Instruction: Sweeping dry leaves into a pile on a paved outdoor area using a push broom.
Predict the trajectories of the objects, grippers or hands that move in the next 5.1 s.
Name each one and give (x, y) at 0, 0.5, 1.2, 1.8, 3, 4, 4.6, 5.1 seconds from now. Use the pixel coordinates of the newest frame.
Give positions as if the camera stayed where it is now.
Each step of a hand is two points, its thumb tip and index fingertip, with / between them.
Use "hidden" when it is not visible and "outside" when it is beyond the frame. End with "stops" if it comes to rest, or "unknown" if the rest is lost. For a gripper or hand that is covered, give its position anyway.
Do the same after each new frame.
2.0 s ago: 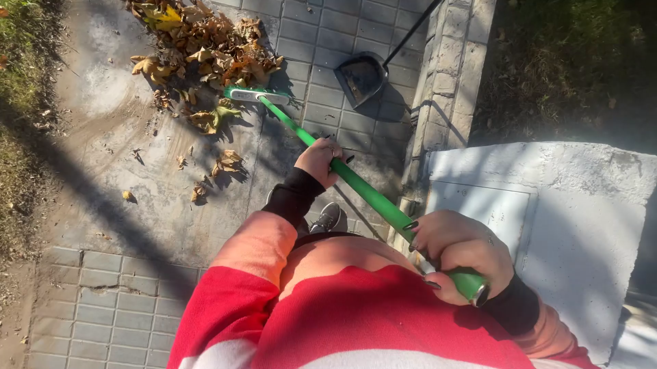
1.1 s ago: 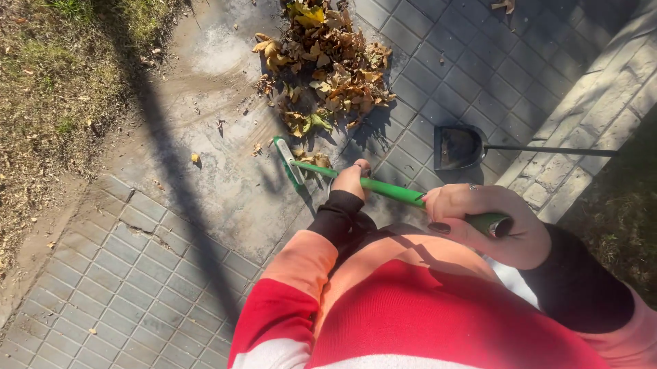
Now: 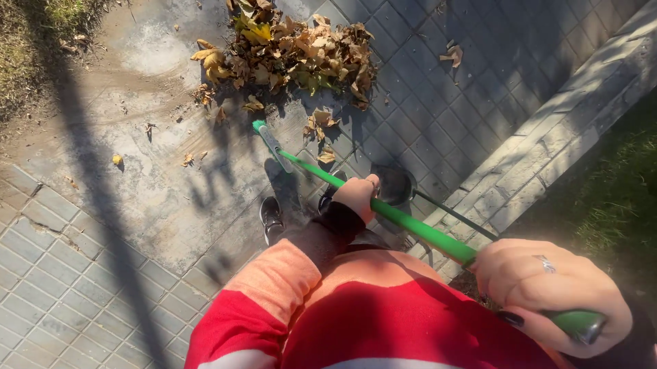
green push broom: (334, 181) (397, 147) (292, 192) (142, 176) (109, 70) (176, 103) (362, 29) outside
pile of dry leaves: (293, 56) (317, 69) (291, 56) (291, 56) (123, 17) outside outside outside
left hand: (377, 192)/(374, 190) (420, 168)/(423, 157) (347, 186)/(347, 166) (228, 162)/(230, 151) (218, 85)/(224, 82) (237, 152)/(241, 137) (404, 76)/(403, 74) (475, 46)/(475, 44)
right hand: (517, 321)/(522, 327) (493, 334)/(504, 324) (512, 330)/(527, 323) (143, 253)/(145, 254) (43, 153)/(35, 141) (232, 156)/(231, 149) (532, 60)/(543, 42) (579, 103)/(587, 74)

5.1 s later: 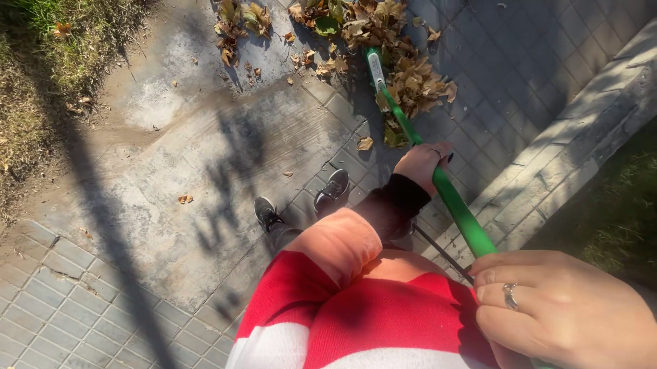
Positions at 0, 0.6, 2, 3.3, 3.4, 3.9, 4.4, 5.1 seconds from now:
green push broom: (413, 135) (364, 168) (94, 243) (119, 93) (136, 53) (121, 37) outside outside
left hand: (446, 164)/(447, 160) (389, 192)/(394, 182) (186, 231)/(185, 221) (228, 121)/(226, 100) (241, 92)/(247, 80) (226, 93)/(225, 72) (204, 9)/outside outside
right hand: (505, 350)/(511, 327) (505, 293)/(538, 287) (99, 310)/(105, 298) (74, 205)/(66, 190) (65, 190)/(66, 164) (132, 42)/(148, 25) outside outside

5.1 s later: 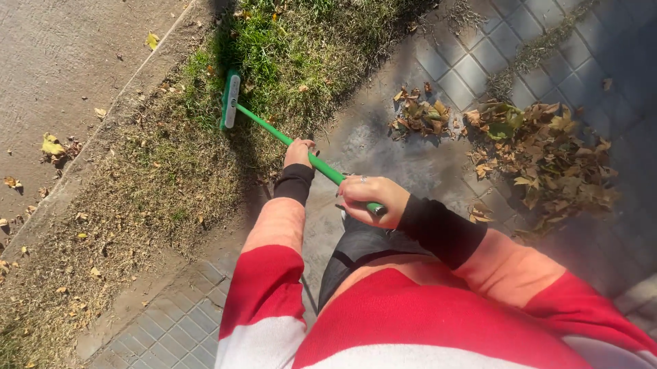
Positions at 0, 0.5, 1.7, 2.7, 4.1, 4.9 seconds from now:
green push broom: (287, 141) (405, 153) (493, 151) (520, 189) outside outside
pile of dry leaves: (544, 159) (544, 159) (544, 159) (651, 157) (537, 161) (537, 161)
left hand: (312, 152)/(312, 145) (452, 181)/(445, 172) (473, 190)/(497, 175) (486, 226)/(507, 218) (634, 175)/(648, 164) (633, 163)/(646, 152)
right hand: (346, 211)/(353, 206) (480, 297)/(484, 293) (509, 323)/(540, 320) outside outside outside

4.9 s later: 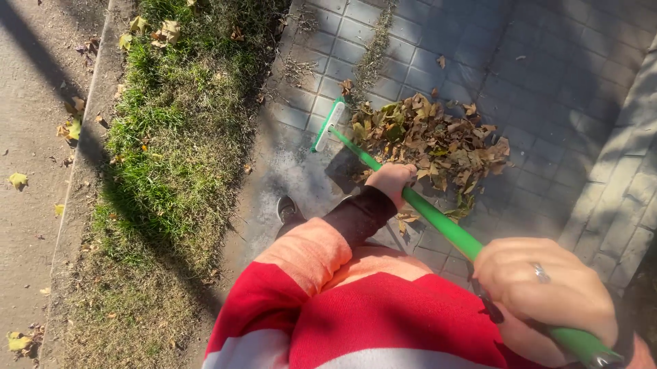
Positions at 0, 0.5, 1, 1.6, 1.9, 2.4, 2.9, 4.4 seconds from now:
green push broom: (374, 165) (168, 43) outside outside outside outside outside outside
left hand: (408, 192)/(412, 179) (258, 99)/(258, 81) (121, 27)/(133, 31) outside outside outside (134, 43)/(139, 41) (234, 21)/outside
right hand: (490, 320)/(527, 315) (138, 109)/(158, 107) (46, 5)/outside outside outside outside (41, 4)/outside outside

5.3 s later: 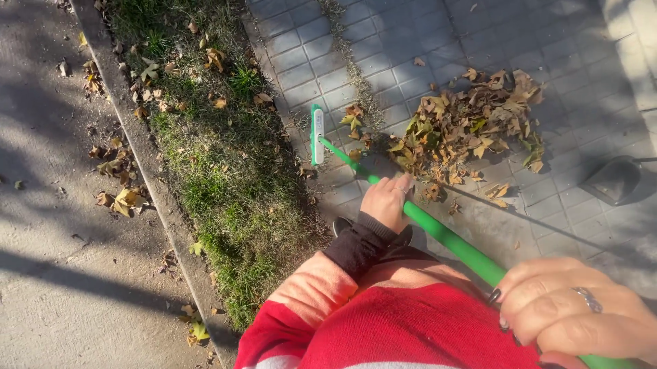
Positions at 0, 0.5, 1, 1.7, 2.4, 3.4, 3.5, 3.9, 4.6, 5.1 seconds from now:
green push broom: (372, 178) (399, 180) (371, 186) (323, 169) (325, 117) (105, 41) (72, 50) (59, 37) (32, 13) outside
left hand: (408, 199)/(409, 177) (411, 215)/(415, 192) (398, 214)/(400, 192) (375, 189)/(374, 170) (370, 139)/(369, 133) (197, 76)/(187, 67) (163, 84)/(154, 71) (140, 71)/(140, 63) (119, 59)/(118, 52) outside
right hand: (533, 355)/(551, 348) (508, 295)/(526, 288) (536, 293)/(554, 289) (455, 271)/(464, 266) (429, 129)/(434, 126) (133, 23)/(135, 17) (86, 30)/(84, 25) (31, 8)/(27, 7) outside outside

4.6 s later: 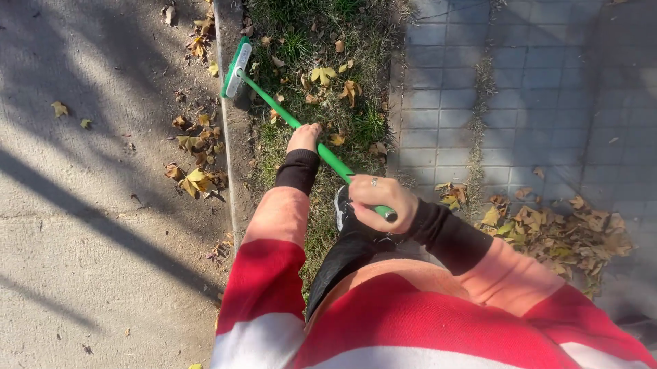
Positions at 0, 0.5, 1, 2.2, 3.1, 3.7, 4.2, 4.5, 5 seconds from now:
green push broom: (296, 125) (417, 163) (352, 136) (487, 178) (513, 195) (489, 203) (464, 204) (523, 247) (535, 280)
left hand: (317, 141)/(318, 133) (475, 198)/(460, 196) (364, 173)/(376, 158) (528, 233)/(502, 228) (528, 245)/(521, 238) (476, 241)/(473, 235) (442, 233)/(444, 227) (497, 265)/(497, 261) (507, 286)/(508, 276)
right hand: (361, 207)/(361, 209) (571, 359)/(569, 364) (435, 240)/(444, 241) outside outside outside (581, 361)/outside outside outside

